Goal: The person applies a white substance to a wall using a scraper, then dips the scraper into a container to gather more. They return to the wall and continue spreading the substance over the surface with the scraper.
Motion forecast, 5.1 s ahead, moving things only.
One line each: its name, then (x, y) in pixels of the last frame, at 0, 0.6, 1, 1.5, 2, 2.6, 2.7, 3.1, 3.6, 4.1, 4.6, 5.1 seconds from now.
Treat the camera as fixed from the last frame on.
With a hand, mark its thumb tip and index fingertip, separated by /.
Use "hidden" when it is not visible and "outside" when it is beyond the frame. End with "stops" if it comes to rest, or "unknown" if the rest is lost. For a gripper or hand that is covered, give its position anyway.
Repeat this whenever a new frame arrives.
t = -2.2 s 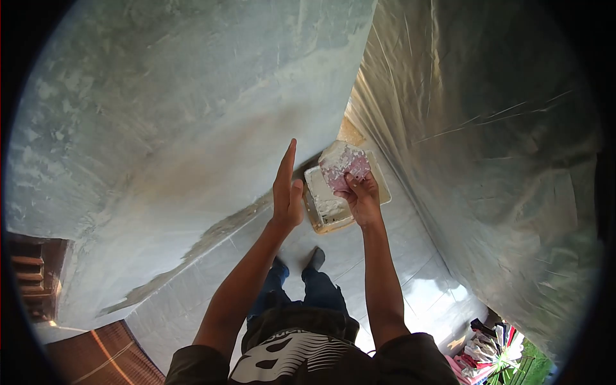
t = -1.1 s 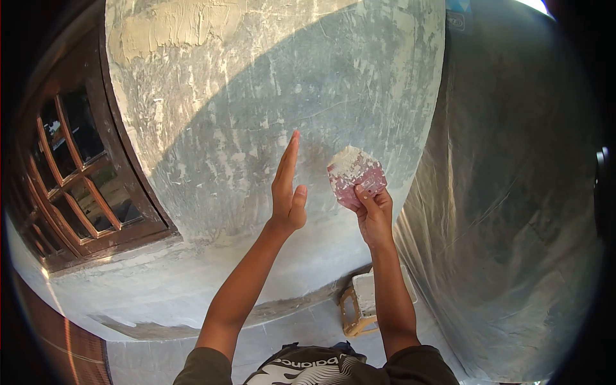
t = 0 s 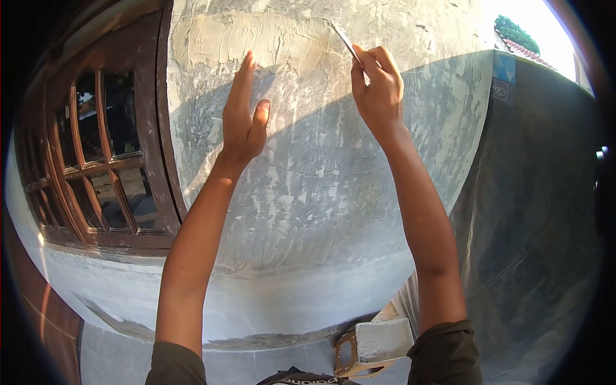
red plastic scraper: (346, 42) (331, 49) (324, 87) (331, 38) (323, 69) (324, 39) (321, 47) (300, 99) (319, 56) (318, 41) (293, 102) (334, 66)
left hand: (265, 99)/(252, 57) (265, 108)/(249, 62) (264, 108)/(250, 62) (262, 105)/(246, 61) (261, 107)/(246, 61) (242, 95)/(227, 52) stops
right hand: (356, 63)/(355, 51) (338, 70)/(335, 53) (331, 108)/(327, 92) (338, 53)/(334, 40) (329, 87)/(326, 71) (329, 54)/(327, 35) (328, 61)/(326, 47) (304, 119)/(299, 103) (325, 72)/(321, 58) (323, 64)/(317, 44) (304, 122)/(298, 102) (339, 83)/(335, 67)

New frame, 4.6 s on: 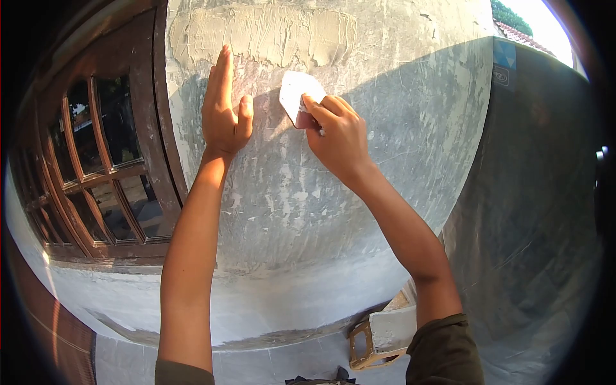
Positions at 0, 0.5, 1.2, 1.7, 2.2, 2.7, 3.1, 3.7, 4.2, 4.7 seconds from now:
red plastic scraper: (302, 98) (340, 59) (340, 53) (341, 35) (313, 102) (337, 45) (298, 95) (332, 82) (334, 37) (313, 66)
right hand: (315, 118)/(308, 98) (347, 77)/(342, 60) (347, 69)/(341, 52) (342, 59)/(340, 37) (323, 122)/(316, 101) (344, 60)/(340, 43) (310, 113)/(300, 89) (336, 102)/(331, 84) (343, 52)/(336, 33) (318, 92)/(312, 68)

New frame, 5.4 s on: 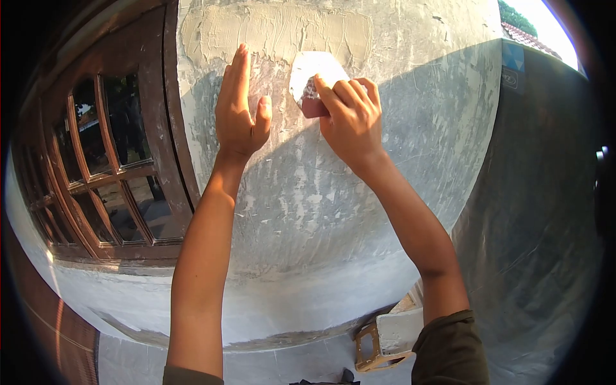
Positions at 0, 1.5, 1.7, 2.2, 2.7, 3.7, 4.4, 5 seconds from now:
red plastic scraper: (317, 83) (355, 36) (355, 63) (347, 38) (317, 82) (311, 63) (317, 60) (319, 96)
right hand: (329, 102)/(317, 77) (360, 53)/(352, 30) (357, 79)/(353, 62) (350, 54)/(344, 35) (326, 105)/(313, 78) (315, 81)/(309, 62) (320, 80)/(312, 60) (327, 121)/(315, 94)

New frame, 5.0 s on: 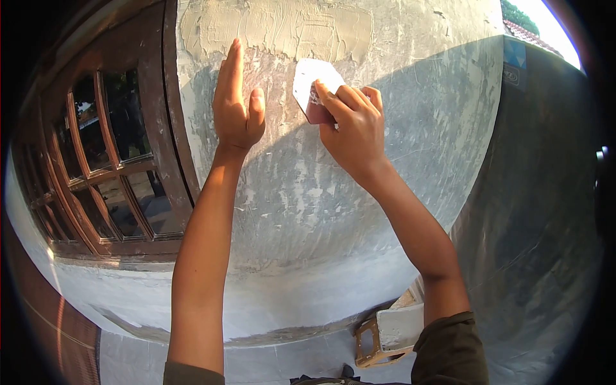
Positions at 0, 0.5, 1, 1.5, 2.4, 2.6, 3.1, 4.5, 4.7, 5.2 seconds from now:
red plastic scraper: (319, 90) (340, 61) (328, 116) (364, 95) (328, 68) (322, 93) (359, 136) (456, 255) (428, 260) (415, 299)
left hand: (257, 87)/(239, 43) (262, 88)/(244, 43) (262, 89)/(244, 44) (263, 87)/(245, 44) (263, 89)/(244, 44) (261, 89)/(242, 44) (258, 88)/(239, 44) (438, 257)/(435, 233) (406, 255)/(400, 238) (388, 274)/(383, 266)
right hand: (326, 115)/(314, 88) (346, 82)/(338, 60) (334, 136)/(322, 115) (361, 111)/(354, 101) (332, 93)/(331, 68) (325, 119)/(324, 92) (362, 154)/(354, 145) (460, 260)/(456, 257) (429, 263)/(427, 263) (416, 304)/(416, 303)

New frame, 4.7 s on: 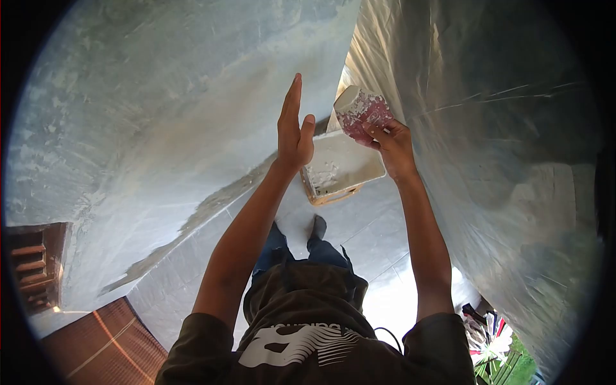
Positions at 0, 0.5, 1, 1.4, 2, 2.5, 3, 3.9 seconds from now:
red plastic scraper: (363, 116) (349, 151) (335, 173) (334, 178) (349, 178) (348, 176) (335, 168) (322, 173)
left hand: (310, 115)/(297, 77) (296, 124)/(290, 107) (300, 157)/(296, 144) (304, 162)/(300, 150) stops
right hand: (365, 124)/(362, 120) (350, 161)/(350, 157) (333, 180)/(335, 177) (333, 188)/(331, 183) (348, 180)/(348, 180) (355, 182)/(353, 178) (344, 166)/(340, 166) (328, 171)/(326, 172)

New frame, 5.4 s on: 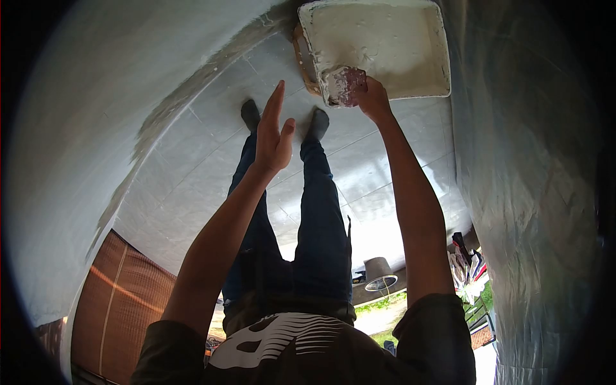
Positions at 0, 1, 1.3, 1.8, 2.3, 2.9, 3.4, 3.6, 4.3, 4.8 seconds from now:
red plastic scraper: (344, 86) (365, 67) (405, 69) (473, 67) hidden hidden hidden hidden hidden hidden
left hand: (294, 119)/(281, 81) (275, 120)/(261, 77) (276, 130)/(253, 61) (279, 357)/(114, 119) unknown
right hand: (350, 84)/(354, 83) (367, 68)/(362, 63) (414, 75)/(408, 68) (476, 85)/(472, 76) unknown

